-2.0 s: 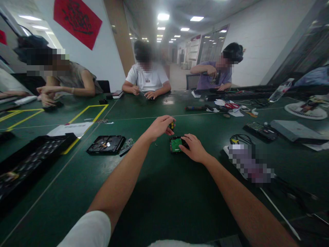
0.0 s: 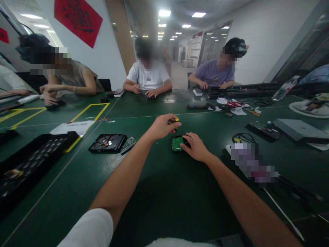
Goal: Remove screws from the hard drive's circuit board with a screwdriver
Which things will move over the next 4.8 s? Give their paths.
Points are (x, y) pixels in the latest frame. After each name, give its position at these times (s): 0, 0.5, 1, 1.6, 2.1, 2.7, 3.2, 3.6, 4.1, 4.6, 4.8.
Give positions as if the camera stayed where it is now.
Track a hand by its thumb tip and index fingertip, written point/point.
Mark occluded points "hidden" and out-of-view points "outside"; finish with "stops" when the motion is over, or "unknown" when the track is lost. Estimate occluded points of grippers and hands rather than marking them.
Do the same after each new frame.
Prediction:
yellow and black screwdriver: (175, 124) (179, 123) (187, 130) (192, 133) (193, 134) (189, 137) (178, 149) (177, 151) (188, 140) (193, 139) (193, 139)
left hand: (181, 124)/(179, 122) (181, 120)/(181, 119) (185, 132)/(188, 125) (158, 142)/(158, 140) (157, 141)/(157, 142) (164, 139)/(164, 141) (171, 140)/(171, 145) (171, 140)/(170, 146) (175, 145)/(175, 138) (180, 149)/(177, 139) (180, 149)/(176, 139)
right hand: (182, 144)/(182, 136) (187, 136)/(185, 132) (188, 134)/(187, 123) (191, 135)/(190, 128) (192, 134)/(189, 125) (185, 136)/(186, 135) (176, 147)/(173, 145) (176, 147)/(172, 146) (187, 139)/(185, 137) (191, 138)/(191, 137) (192, 138)/(190, 136)

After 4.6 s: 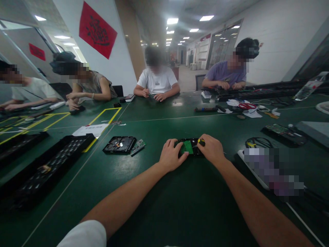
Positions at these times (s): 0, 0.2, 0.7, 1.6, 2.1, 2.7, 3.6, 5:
yellow and black screwdriver: (201, 143) (201, 143) (201, 142) (198, 144) (195, 148) (195, 149) (195, 148) (210, 131)
hard drive with green circuit board: (191, 147) (191, 147) (191, 147) (189, 149) (190, 154) (190, 155) (191, 155) (197, 153)
left hand: (188, 153)/(184, 143) (187, 153)/(184, 143) (187, 153)/(184, 144) (190, 160)/(185, 145) (192, 167)/(189, 149) stops
right hand: (200, 142)/(199, 141) (200, 142)/(198, 139) (200, 143)/(198, 141) (196, 144)/(194, 142) (193, 148)/(191, 147) (192, 149)/(191, 148) (194, 148)/(192, 148) (205, 131)/(210, 122)

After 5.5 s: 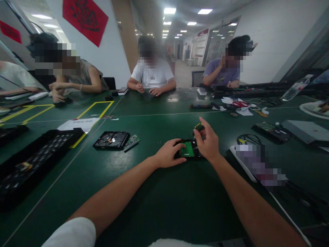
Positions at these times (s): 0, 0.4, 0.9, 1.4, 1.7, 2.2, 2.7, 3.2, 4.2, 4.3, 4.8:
yellow and black screwdriver: (198, 128) (203, 128) (211, 128) (207, 132) (205, 134) (205, 134) (204, 134) (204, 133) (202, 134) (201, 131) (190, 120)
left hand: (185, 161)/(186, 147) (186, 162)/(185, 146) (185, 161)/(186, 147) (190, 161)/(183, 145) (190, 159)/(185, 145) (188, 157)/(186, 145) (188, 157)/(185, 143) (188, 156)/(185, 144) (198, 168)/(195, 154) (200, 169)/(196, 154) (200, 170)/(201, 157)
right hand: (196, 131)/(200, 118) (196, 130)/(203, 119) (206, 125)/(213, 118) (208, 127)/(209, 125) (207, 127)/(207, 127) (206, 127)/(207, 127) (206, 127)/(207, 127) (207, 126)/(208, 127) (204, 126)/(206, 126) (202, 123)/(206, 122) (188, 122)/(186, 118)

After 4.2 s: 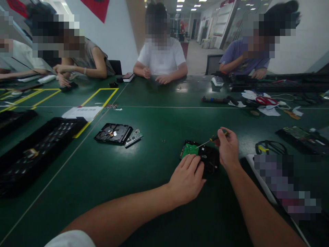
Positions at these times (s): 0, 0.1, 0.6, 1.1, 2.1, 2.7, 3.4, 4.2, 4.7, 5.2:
yellow and black screwdriver: (215, 138) (214, 135) (203, 124) (203, 125) (200, 130) (204, 129) (192, 128) stops
hard drive with green circuit board: (200, 157) (199, 157) (200, 155) (199, 155) (199, 156) (200, 156) (195, 151) stops
left hand: (206, 179)/(204, 162) (207, 181)/(205, 161) (208, 183)/(210, 166) (207, 185)/(209, 166) (206, 184)/(209, 166) (199, 171)/(204, 164) (195, 162)/(196, 160) (199, 172)/(203, 161) stops
right hand: (219, 129)/(221, 128) (218, 126)/(222, 124) (201, 126)/(198, 121) (202, 129)/(198, 125) (199, 133)/(195, 131) (199, 130)/(199, 129) (192, 126)/(190, 123) (197, 123)/(191, 122) (195, 125)/(195, 125) (196, 125)/(194, 123)

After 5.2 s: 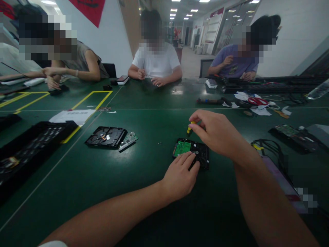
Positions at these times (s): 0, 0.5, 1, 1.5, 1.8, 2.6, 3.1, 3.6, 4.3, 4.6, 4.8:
right hand: (192, 124)/(190, 123) (192, 124)/(183, 124) (192, 126)/(186, 122) (189, 126)/(188, 125) (191, 123)/(185, 124) (191, 127)/(184, 124) (190, 125)/(182, 123) (190, 128)/(188, 124) (190, 125)/(184, 126) (188, 127)/(188, 126) (186, 128)/(190, 127)

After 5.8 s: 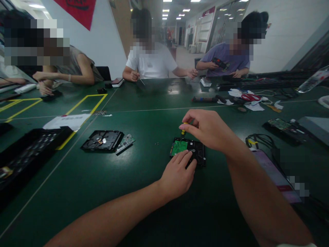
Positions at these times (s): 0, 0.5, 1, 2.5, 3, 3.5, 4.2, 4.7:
right hand: (182, 125)/(183, 125) (181, 125)/(177, 126) (184, 125)/(180, 124) (185, 121)/(178, 124) (184, 122)/(182, 122) (183, 122)/(180, 124) (180, 122)/(177, 126) (177, 125)/(183, 127)

